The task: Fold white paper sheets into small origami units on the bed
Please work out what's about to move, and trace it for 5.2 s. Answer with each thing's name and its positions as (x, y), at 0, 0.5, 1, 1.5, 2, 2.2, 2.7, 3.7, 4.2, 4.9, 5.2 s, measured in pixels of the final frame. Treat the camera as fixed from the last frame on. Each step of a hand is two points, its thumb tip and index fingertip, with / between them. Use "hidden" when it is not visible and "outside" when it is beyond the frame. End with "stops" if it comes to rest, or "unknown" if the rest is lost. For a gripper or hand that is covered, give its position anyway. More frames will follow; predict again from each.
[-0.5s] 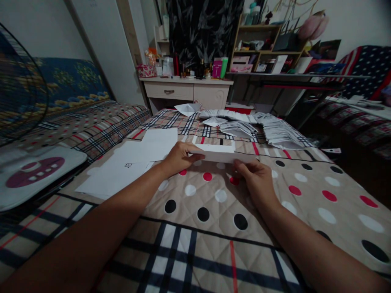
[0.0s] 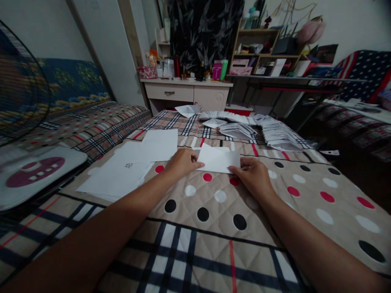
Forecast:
white paper sheet: (218, 160) (221, 154) (219, 152) (217, 165) (220, 170) (220, 168) (219, 166) (212, 164) (216, 166) stops
left hand: (204, 165)/(196, 165) (207, 159)/(203, 156) (205, 150)/(200, 154) (207, 153)/(203, 156) (206, 154)/(202, 160) (207, 153)/(200, 160) (202, 150)/(201, 150) (197, 147)/(195, 148) (199, 148)/(197, 149) stops

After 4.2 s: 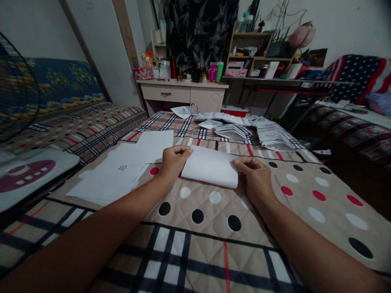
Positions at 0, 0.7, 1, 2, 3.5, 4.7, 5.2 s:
white paper sheet: (211, 167) (211, 166) (213, 167) (216, 167) (215, 167) (208, 170) (202, 176)
left hand: (194, 150)/(192, 150) (194, 148)/(192, 150) (194, 150)/(193, 152) (195, 151)/(194, 154) (195, 151)/(193, 153) (193, 152)/(184, 145) (188, 156)/(190, 150)
right hand: (232, 161)/(238, 162) (233, 159)/(238, 161) (235, 158)/(240, 163) (239, 156)/(244, 161) (239, 156)/(244, 161) (234, 160)/(240, 165) (227, 173)/(228, 171)

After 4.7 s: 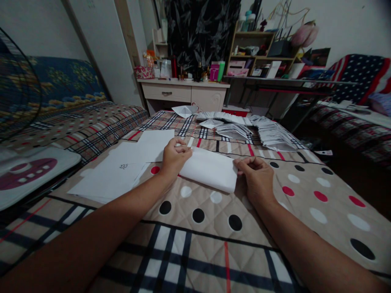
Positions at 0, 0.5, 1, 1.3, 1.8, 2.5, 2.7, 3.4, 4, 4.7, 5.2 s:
white paper sheet: (209, 169) (203, 176) (202, 178) (206, 179) (209, 180) (210, 180) (207, 177) (210, 155) (209, 155) (217, 153) (217, 159)
left hand: (194, 151)/(185, 145) (188, 156)/(190, 150) (193, 156)/(197, 156) (200, 163)/(199, 160) (216, 180)/(207, 163) (214, 172)/(210, 154) (210, 164)/(203, 142) (216, 168)/(211, 159) (212, 171)/(209, 160) (206, 166)/(206, 143) (207, 166)/(207, 166)
right hand: (235, 160)/(241, 165) (228, 172)/(229, 170) (227, 174)/(223, 172) (227, 174)/(224, 172) (228, 173)/(224, 171) (220, 172)/(224, 159) (221, 170)/(226, 157) (232, 160)/(239, 153) (237, 167)/(236, 148) (228, 163)/(226, 161) (225, 163)/(227, 167)

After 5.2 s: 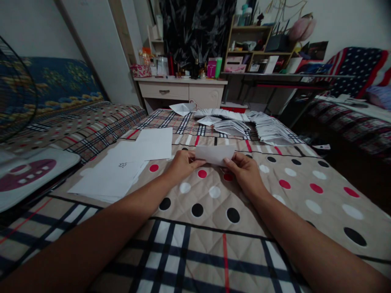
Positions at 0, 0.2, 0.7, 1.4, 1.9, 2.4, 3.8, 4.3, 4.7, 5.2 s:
left hand: (205, 163)/(206, 162) (206, 162)/(205, 163) (206, 163)/(200, 164) (212, 168)/(209, 166) (212, 158)/(206, 163) (210, 161)/(207, 164) (205, 152)/(202, 158) (205, 154)/(202, 155) stops
right hand: (223, 159)/(225, 162) (222, 160)/(228, 166) (221, 163)/(227, 168) (216, 165)/(216, 162) (220, 162)/(222, 163) (219, 161)/(219, 162) (229, 156)/(235, 159) stops

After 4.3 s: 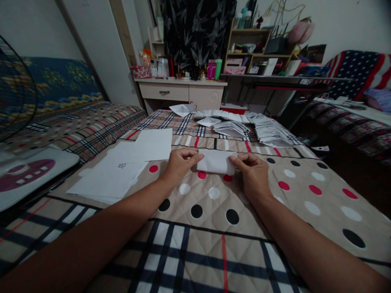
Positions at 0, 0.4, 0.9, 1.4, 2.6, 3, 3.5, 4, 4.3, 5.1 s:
white paper sheet: (216, 162) (217, 161) (217, 162) (217, 162) (214, 168) (213, 170) stops
left hand: (205, 155)/(202, 156) (204, 153)/(202, 154) (203, 153)/(201, 155) (203, 154)/(201, 155) (200, 160)/(200, 156) (198, 164)/(204, 164) (206, 170)/(206, 166) (201, 179)/(207, 167) (198, 173)/(206, 167) (198, 179)/(207, 167)
right hand: (229, 157)/(236, 161) (230, 156)/(237, 160) (230, 156)/(236, 160) (230, 156)/(237, 160) (224, 161)/(233, 161) (226, 167)/(227, 167) (226, 167)/(227, 167) (228, 162)/(227, 159) (181, 206)/(190, 171) (207, 207)/(210, 205)

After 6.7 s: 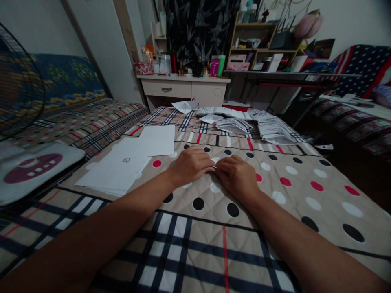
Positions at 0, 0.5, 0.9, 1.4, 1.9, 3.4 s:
white paper sheet: (213, 164) (211, 162) (207, 160) (213, 160) (212, 151) (216, 156)
left hand: (215, 168)/(212, 167) (205, 159)/(204, 161) (202, 151)/(201, 155) (212, 156)/(207, 150) (214, 162)/(210, 154) (200, 143)/(208, 150)
right hand: (215, 168)/(215, 172) (218, 166)/(219, 173) (223, 164)/(219, 167) (225, 157)/(223, 163) (220, 158)/(222, 158) (229, 154)/(227, 158)

